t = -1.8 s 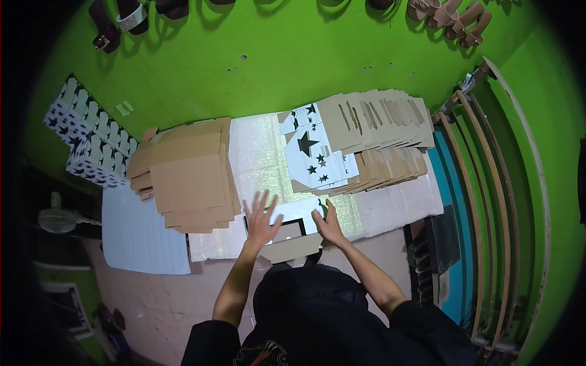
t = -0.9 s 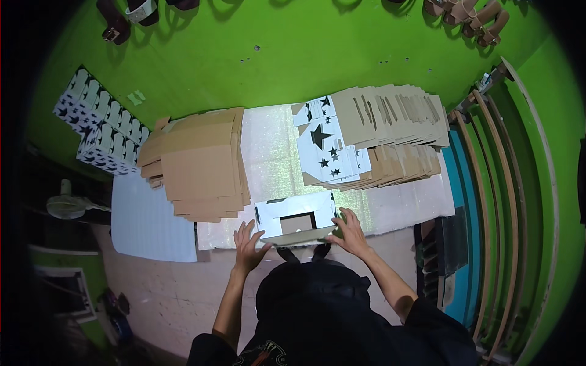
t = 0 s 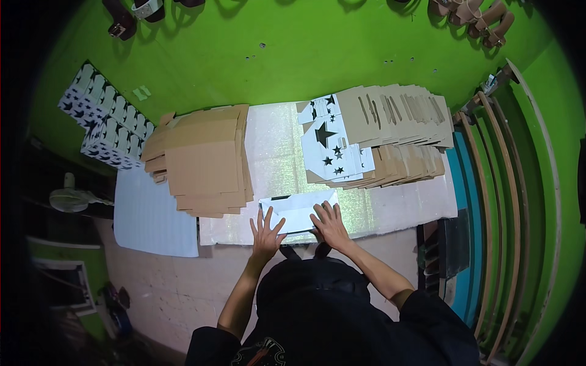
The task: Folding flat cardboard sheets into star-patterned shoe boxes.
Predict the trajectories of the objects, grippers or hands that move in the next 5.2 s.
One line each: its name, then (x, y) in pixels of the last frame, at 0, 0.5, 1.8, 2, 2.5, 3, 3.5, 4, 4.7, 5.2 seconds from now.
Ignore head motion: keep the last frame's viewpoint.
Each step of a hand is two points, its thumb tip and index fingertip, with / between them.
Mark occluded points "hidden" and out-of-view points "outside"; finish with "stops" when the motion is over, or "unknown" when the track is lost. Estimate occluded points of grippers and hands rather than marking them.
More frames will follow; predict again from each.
white shoe box with black stars: (298, 213) (298, 213) (300, 213) (297, 213) (293, 176) (295, 197) (297, 216) (297, 215) (299, 223) (300, 224)
left hand: (286, 237)/(284, 220) (287, 238)/(282, 215) (265, 211)/(248, 194) (259, 197)/(249, 198) (254, 194)/(247, 198) (260, 225)/(252, 216) (264, 213)/(257, 199) (259, 228)/(254, 224) (264, 259)/(267, 255) (268, 220)/(256, 201)
right hand: (315, 230)/(312, 214) (314, 238)/(313, 208) (327, 207)/(343, 186) (324, 188)/(339, 187) (332, 181)/(342, 182) (332, 207)/(344, 203) (327, 197)/(332, 188) (333, 195)/(335, 192) (339, 213)/(347, 198) (337, 212)/(350, 199)

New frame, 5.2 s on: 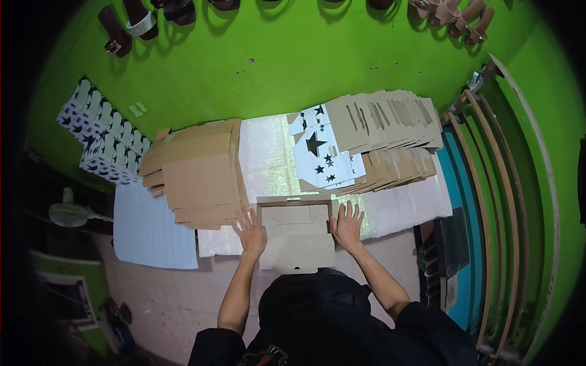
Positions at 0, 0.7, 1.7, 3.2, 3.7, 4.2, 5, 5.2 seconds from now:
white shoe box with black stars: (296, 232) (294, 232) (294, 230) (295, 228) (296, 231) (296, 234) (294, 225) (294, 218)
left hand: (264, 230)/(252, 212) (276, 219)/(272, 198) (273, 222)/(262, 201) (283, 221)/(269, 201) (286, 220)/(275, 200) (250, 252)/(253, 233) (268, 245)/(249, 215) (270, 237)/(247, 209)
right hand: (332, 219)/(343, 205) (308, 216)/(314, 196) (310, 216)/(316, 195) (310, 215)/(318, 205) (305, 213)/(316, 192) (331, 266)/(327, 242) (311, 253)/(305, 233) (303, 235)/(302, 217)

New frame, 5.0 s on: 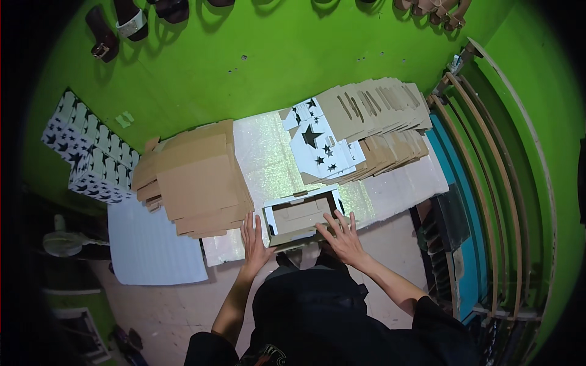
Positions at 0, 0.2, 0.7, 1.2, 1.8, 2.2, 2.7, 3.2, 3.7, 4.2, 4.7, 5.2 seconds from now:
white shoe box with black stars: (303, 218) (302, 211) (300, 212) (303, 213) (301, 222) (300, 221) (305, 226) (305, 227) (305, 226) (300, 217) (288, 217) (281, 216)
left hand: (278, 243)/(257, 215) (279, 235)/(253, 209) (278, 224)/(253, 204) (293, 208)/(283, 190) (294, 220)/(281, 204) (295, 228)/(281, 211) (304, 227)/(286, 211) unknown
right hand: (324, 244)/(317, 224) (313, 227)/(311, 209) (303, 202)/(305, 193) (310, 199)/(316, 183) (314, 209)/(320, 191) (309, 225)/(313, 202) (305, 208)/(307, 204) (300, 207)/(304, 209) (317, 242)/(307, 205) (315, 238)/(315, 199) (303, 216)/(309, 201) (302, 220)/(280, 208)

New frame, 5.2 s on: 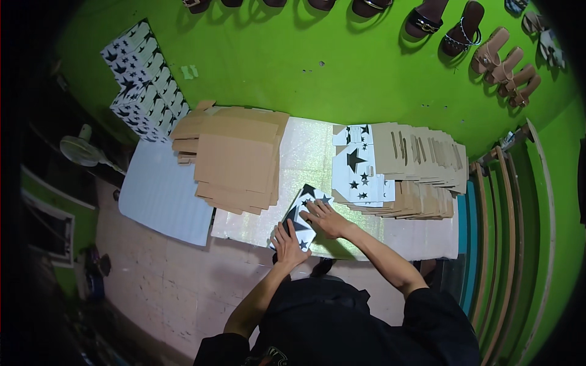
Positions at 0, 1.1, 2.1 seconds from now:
white shoe box with black stars: (299, 220) (256, 282) (131, 250)
left hand: (307, 252)/(283, 221) (242, 298)/(257, 271) (134, 269)/(126, 241)
right hand: (316, 231)/(301, 212) (274, 303)/(270, 274) (150, 266)/(134, 240)

